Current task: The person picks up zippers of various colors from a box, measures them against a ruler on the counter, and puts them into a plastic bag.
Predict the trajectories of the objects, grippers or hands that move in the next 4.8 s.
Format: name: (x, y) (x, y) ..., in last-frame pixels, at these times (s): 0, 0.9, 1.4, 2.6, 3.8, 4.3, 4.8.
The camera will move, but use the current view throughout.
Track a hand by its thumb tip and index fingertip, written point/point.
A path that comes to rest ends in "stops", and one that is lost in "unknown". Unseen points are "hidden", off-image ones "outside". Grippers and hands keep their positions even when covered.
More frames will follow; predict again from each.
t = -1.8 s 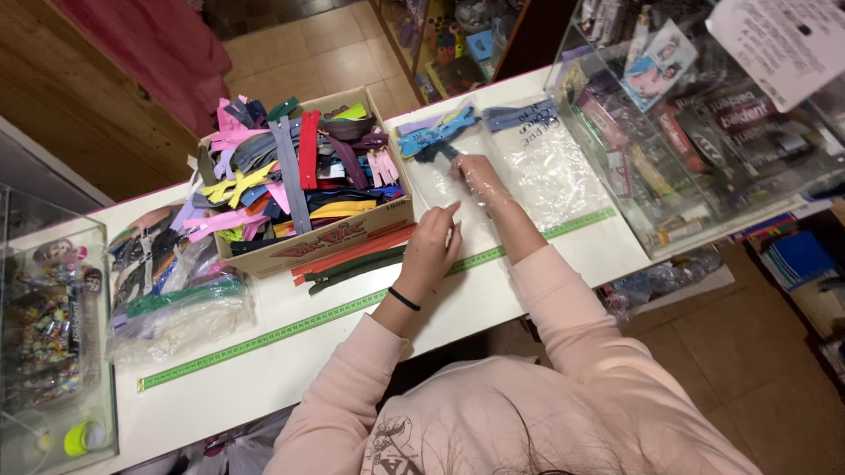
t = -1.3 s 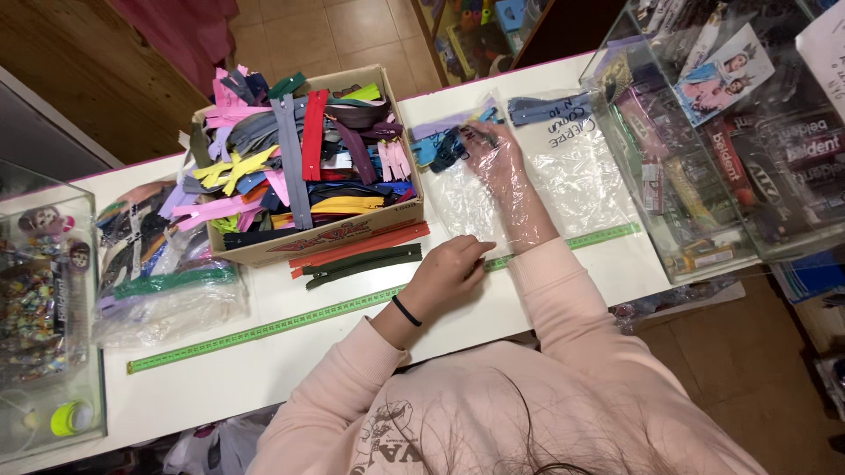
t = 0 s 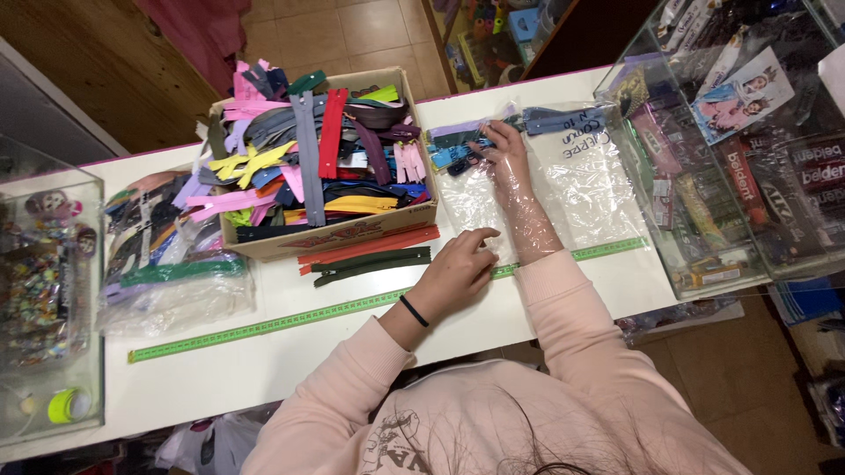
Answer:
short red zipper: (331, 133) (331, 133) (335, 166) (213, 349) (214, 307) (236, 291) (247, 325)
left hand: (488, 268)/(490, 265) (361, 275)/(363, 250) (282, 330)/(286, 316) (207, 357)/(211, 340) (208, 352)/(207, 344) (210, 346)/(211, 340) (244, 365)/(243, 349)
right hand: (482, 153)/(493, 123) (356, 209)/(344, 193) (325, 195)/(330, 194) (193, 369)/(217, 364) (214, 345)/(216, 349) (246, 325)/(242, 330) (236, 314)/(234, 322)

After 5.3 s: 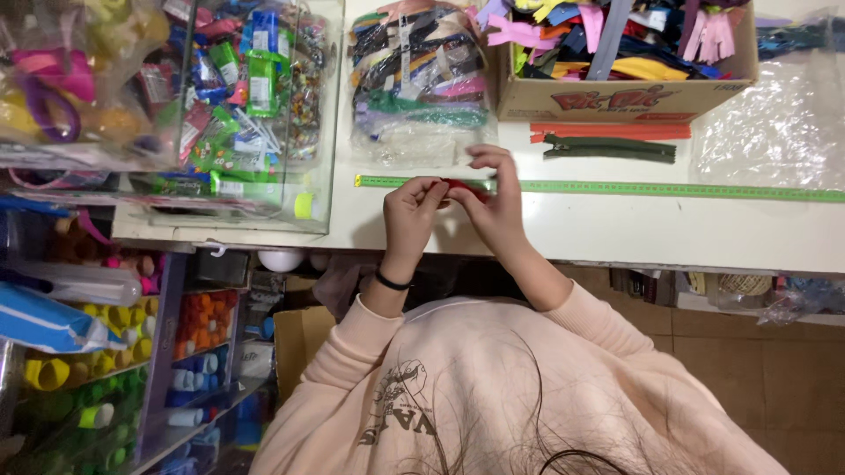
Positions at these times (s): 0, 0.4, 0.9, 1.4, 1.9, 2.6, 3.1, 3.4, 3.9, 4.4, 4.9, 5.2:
short red zipper: (461, 187) (410, 201) (396, 218) (382, 192) (382, 189) (379, 190) (376, 191) (380, 193) (378, 191) (389, 191) (532, 195) (727, 202)
left hand: (442, 183)/(448, 184) (399, 202)/(403, 202) (379, 236)/(384, 220) (361, 219)/(357, 195) (361, 222)/(354, 191) (360, 219)/(353, 192) (360, 219)/(348, 189) (362, 218)/(358, 197) (361, 219)/(358, 195) (371, 219)/(370, 209) (509, 222)/(517, 207) (669, 257)/(695, 229)
right hand: (447, 184)/(474, 167) (410, 199)/(419, 191) (417, 220)/(418, 216) (430, 215)/(422, 206) (432, 215)/(424, 210) (431, 214)/(423, 212) (426, 218)/(421, 213) (427, 215)/(418, 209) (428, 215)/(419, 205) (426, 221)/(416, 206) (514, 218)/(512, 206) (690, 219)/(682, 220)

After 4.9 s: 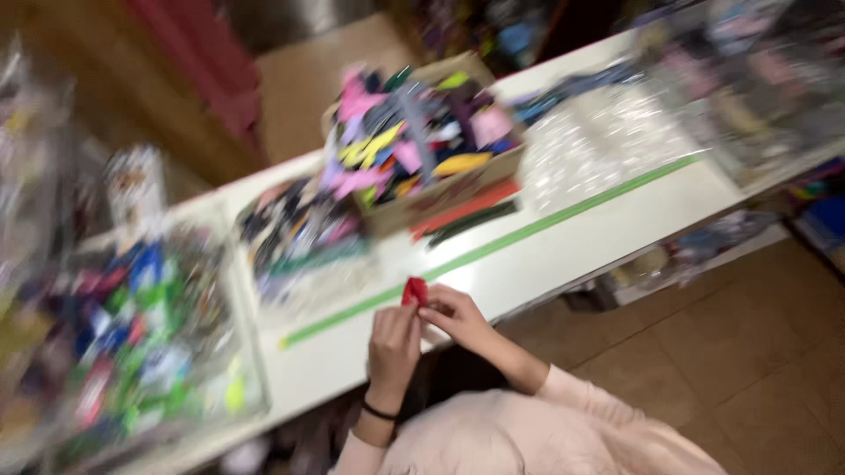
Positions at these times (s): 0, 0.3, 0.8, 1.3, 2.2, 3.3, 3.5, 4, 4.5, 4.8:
short red zipper: (415, 292) (546, 233) (669, 192) (665, 144) (608, 86) (606, 99) stops
left hand: (417, 316)/(416, 303) (545, 284)/(549, 256) (650, 217)/(661, 190) (650, 198)/(652, 171) (651, 192)/(659, 149) (643, 202)/(646, 159) (646, 199)/(658, 150) (613, 131)/(603, 116) (367, 96)/(370, 113) (442, 157)/(421, 162)
right hand: (421, 311)/(415, 302) (549, 248)/(545, 250) (666, 203)/(674, 203) (668, 148)/(679, 146) (604, 83)/(610, 77) (586, 115)/(594, 90) (627, 158)/(625, 134) (592, 252)/(577, 255) (527, 368)/(530, 366) (521, 388)/(530, 369)

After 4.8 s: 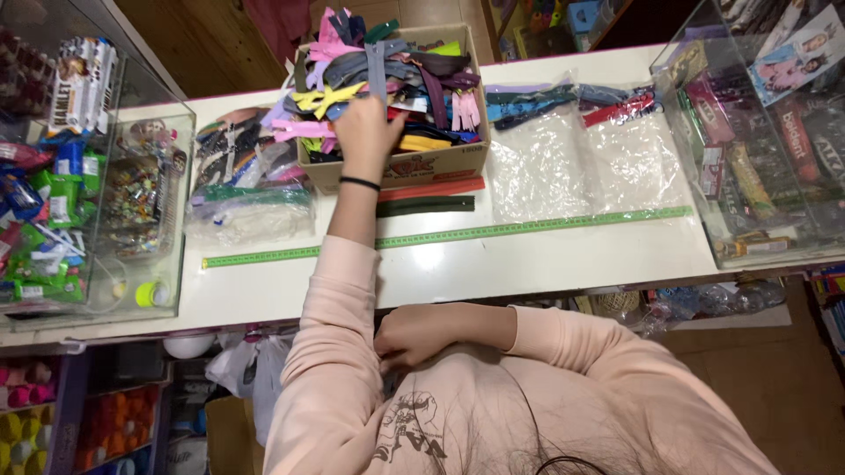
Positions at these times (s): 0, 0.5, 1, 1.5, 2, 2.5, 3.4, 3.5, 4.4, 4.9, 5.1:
gray zipper: (376, 77) (371, 72) (345, 205) (281, 246) (277, 251) (265, 252) (287, 238) (289, 240) (289, 271) (289, 277) (288, 280)
left hand: (405, 121)/(381, 121) (366, 108)/(358, 115) (338, 221)/(341, 233) (254, 233)/(257, 237) (260, 243)/(264, 250) (194, 235)/(200, 236) (271, 276)/(270, 283) (274, 281)/(272, 288) (249, 278)/(256, 278) (235, 283)/(244, 285) (235, 282)/(244, 291)
right hand: (378, 370)/(397, 356) (352, 229)/(349, 225) (331, 185)/(329, 185) (284, 240)/(284, 228) (276, 261)/(284, 265) (321, 269)/(324, 277) (292, 272)/(288, 275) (303, 269)/(301, 275) (246, 286)/(251, 282) (256, 289)/(255, 268) (247, 298)/(247, 279)

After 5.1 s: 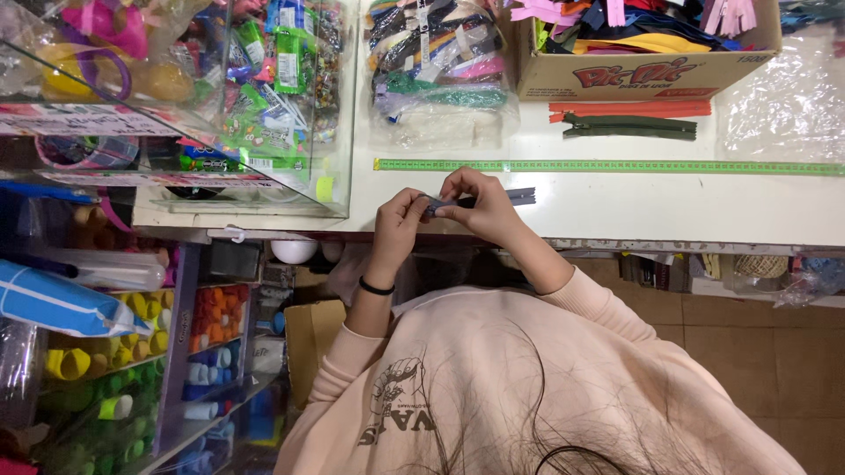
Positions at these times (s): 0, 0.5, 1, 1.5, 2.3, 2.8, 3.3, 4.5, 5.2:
gray zipper: (478, 201) (445, 194) (421, 173) (421, 172) (423, 171) (442, 165) (441, 122) hidden hidden
pink zipper: (615, 12) (615, 12) (615, 12) (615, 12) (615, 12) (615, 12) (615, 12) (615, 12) (566, 94)
left hand: (425, 195)/(431, 206) (368, 188)/(348, 169) (409, 203)/(375, 179) (406, 194)/(375, 174) (402, 193)/(372, 171) (402, 177)/(405, 163) (439, 111)/(428, 106) (604, 104)/(615, 76) (589, 102)/(586, 72)
right hand: (437, 213)/(444, 193) (424, 202)/(420, 200) (443, 206)/(431, 197) (467, 198)/(460, 187) (482, 195)/(476, 188) (483, 176)/(484, 173) (441, 87)/(449, 85) (633, 51)/(630, 41) (619, 102)/(618, 103)

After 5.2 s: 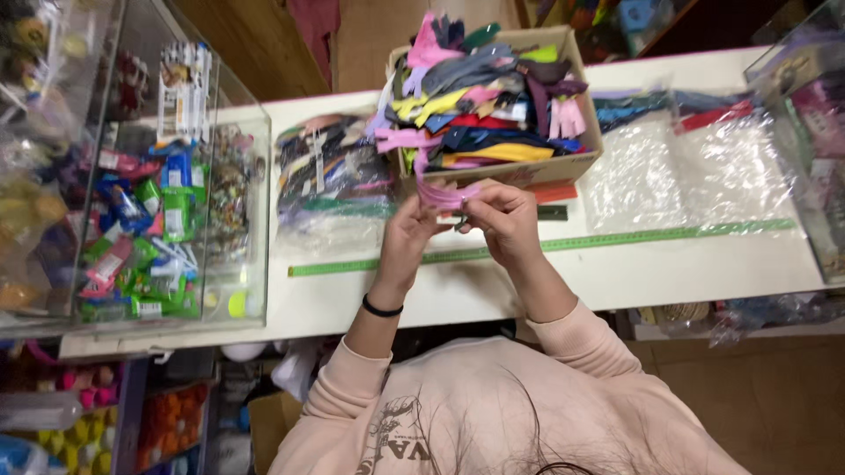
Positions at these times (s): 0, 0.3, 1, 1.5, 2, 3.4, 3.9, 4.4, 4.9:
pink zipper: (440, 193) (388, 220) (391, 266) (416, 268) (422, 271) (419, 260) (388, 288) (394, 285) (384, 289)
left hand: (438, 209)/(438, 181) (378, 224)/(377, 209) (344, 274)/(352, 257) (370, 292)/(373, 270) (374, 288)/(380, 278) (357, 300)/(359, 301) (371, 316)/(361, 284) (354, 284)/(363, 286) (355, 292)/(357, 290)
right hand: (467, 205)/(469, 204) (450, 244)/(456, 251) (380, 282)/(384, 286) (378, 288)/(378, 293) (383, 291)/(383, 292) (459, 247)/(464, 251) (383, 287)/(380, 285) (360, 293)/(370, 274) (364, 294)/(363, 289)

